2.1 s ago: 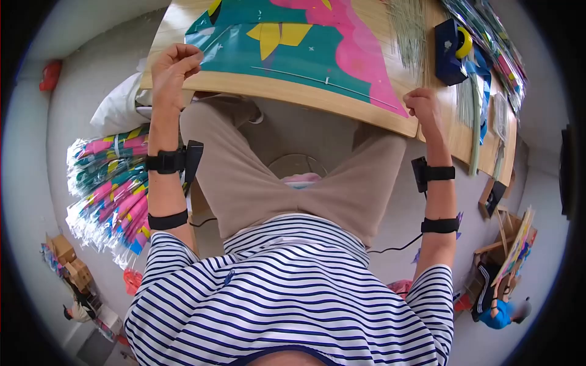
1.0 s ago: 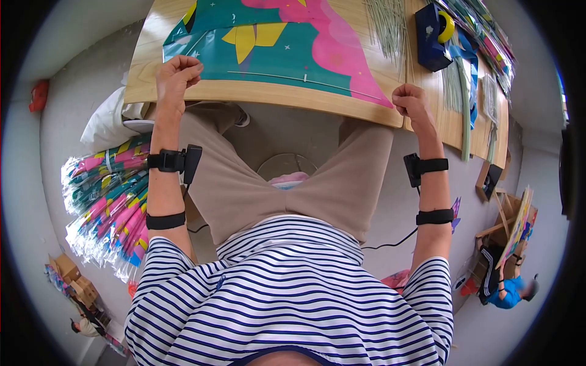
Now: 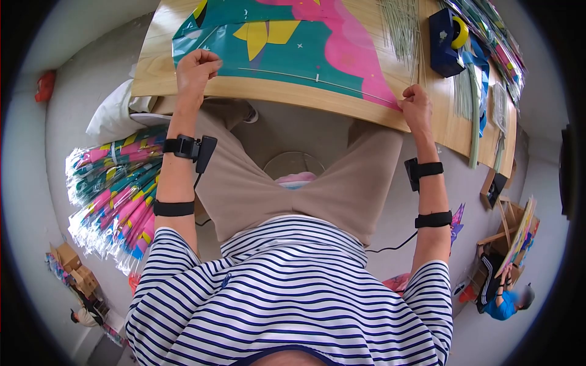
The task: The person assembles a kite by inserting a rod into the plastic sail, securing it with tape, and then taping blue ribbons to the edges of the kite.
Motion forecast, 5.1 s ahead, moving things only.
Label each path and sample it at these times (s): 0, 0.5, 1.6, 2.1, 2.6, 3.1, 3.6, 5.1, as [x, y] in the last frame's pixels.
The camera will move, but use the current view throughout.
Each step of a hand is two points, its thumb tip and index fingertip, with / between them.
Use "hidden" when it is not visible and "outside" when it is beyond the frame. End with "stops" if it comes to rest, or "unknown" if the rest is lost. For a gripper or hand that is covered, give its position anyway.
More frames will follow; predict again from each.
right hand: [399, 101]/[405, 95] [398, 101]/[404, 96] [400, 100]/[402, 94] [394, 98]/[402, 96] [396, 99]/[404, 99] [396, 100]/[407, 99] [396, 102]/[406, 106] [321, 93]/[321, 73]

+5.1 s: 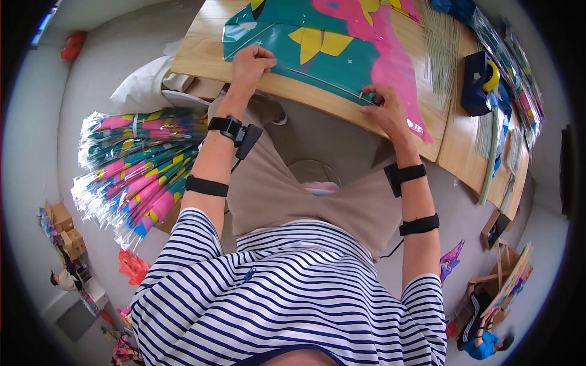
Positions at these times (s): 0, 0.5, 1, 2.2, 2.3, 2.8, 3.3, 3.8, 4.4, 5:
left hand: [274, 61]/[272, 59] [275, 61]/[272, 58] [276, 63]/[272, 60] [276, 63]/[272, 60] [276, 63]/[272, 61] [276, 63]/[272, 61] [272, 64]/[267, 58] [284, 90]/[278, 65] stops
right hand: [363, 110]/[366, 91] [363, 110]/[366, 92] [362, 102]/[365, 93] [362, 98]/[366, 93] [363, 98]/[366, 93] [362, 97]/[366, 93] [362, 97]/[366, 93] [363, 98]/[367, 91] [307, 71]/[307, 70] [303, 71]/[302, 71]

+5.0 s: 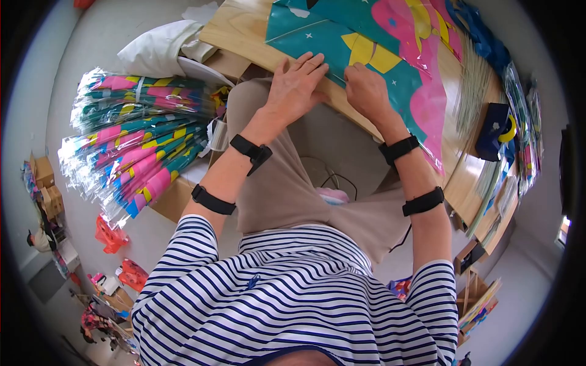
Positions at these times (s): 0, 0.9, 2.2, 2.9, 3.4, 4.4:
left hand: [323, 96]/[325, 67] [324, 95]/[323, 63] [360, 141]/[378, 109] [357, 140]/[379, 110] [365, 150]/[386, 113] [320, 109]/[324, 68]
right hand: [351, 80]/[349, 79] [420, 130]/[422, 127] [427, 153]/[427, 152] [391, 165]/[421, 146] [408, 172]/[436, 158] [436, 155]/[451, 145]

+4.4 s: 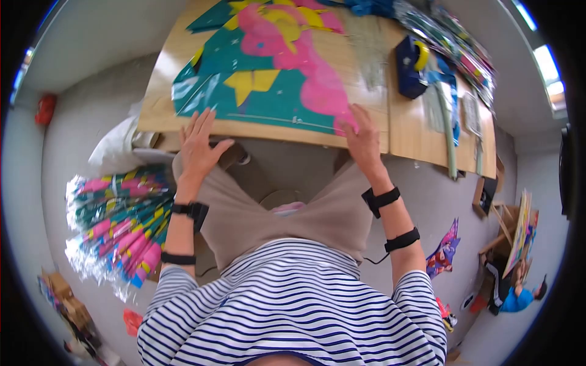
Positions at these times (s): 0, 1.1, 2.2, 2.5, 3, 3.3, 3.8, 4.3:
left hand: [228, 143]/[213, 112] [258, 167]/[255, 152] [264, 169]/[260, 155] [286, 168]/[284, 153] [298, 164]/[297, 152] [298, 158]/[297, 148] stops
right hand: [343, 122]/[354, 105] [427, 96]/[418, 97] [391, 80]/[391, 85] [309, 112]/[311, 109] [300, 114]/[302, 111] [301, 115]/[302, 112] [302, 114]/[302, 112] [301, 112]/[304, 105]

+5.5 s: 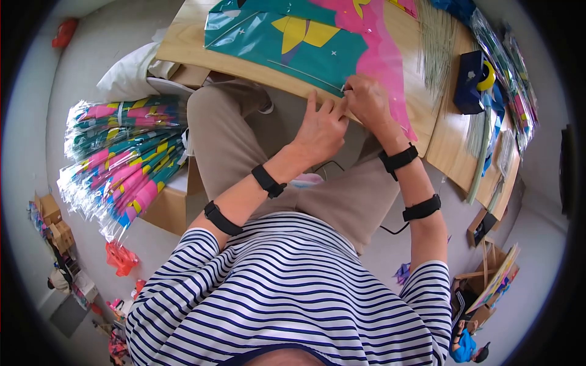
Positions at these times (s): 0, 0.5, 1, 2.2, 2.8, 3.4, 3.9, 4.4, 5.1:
left hand: [337, 135]/[337, 124] [332, 135]/[332, 124] [330, 136]/[329, 126] [329, 136]/[326, 128] [329, 137]/[327, 128] [328, 137]/[325, 128] [324, 136]/[321, 128] [326, 137]/[327, 126] [325, 130]/[323, 120]
right hand: [350, 88]/[352, 87] [349, 88]/[351, 86] [413, 79]/[417, 76] [477, 122]/[468, 119] [476, 112]/[471, 108] [470, 108]/[470, 110] [472, 108]/[470, 105] [461, 93]/[461, 93] [345, 81]/[346, 76]

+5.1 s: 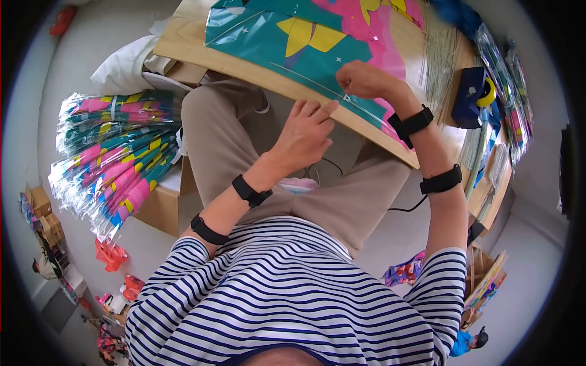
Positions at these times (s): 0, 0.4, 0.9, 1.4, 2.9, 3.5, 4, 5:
teal and pink cartoon kite sail: [332, 52] [332, 52] [332, 52] [332, 52] [332, 52] [332, 52] [337, 60] outside
left hand: [326, 140]/[325, 131] [329, 137]/[328, 127] [329, 134]/[329, 124] [329, 132]/[329, 122] [325, 138]/[326, 128] [322, 137]/[324, 122] [247, 71]/[239, 54] [127, 46]/[132, 21]
right hand: [348, 91]/[350, 86] [348, 88]/[347, 85] [348, 88]/[346, 84] [348, 86]/[349, 82] [344, 87]/[352, 85] [348, 105]/[356, 92] [363, 135]/[361, 121] [521, 36]/[517, 37]

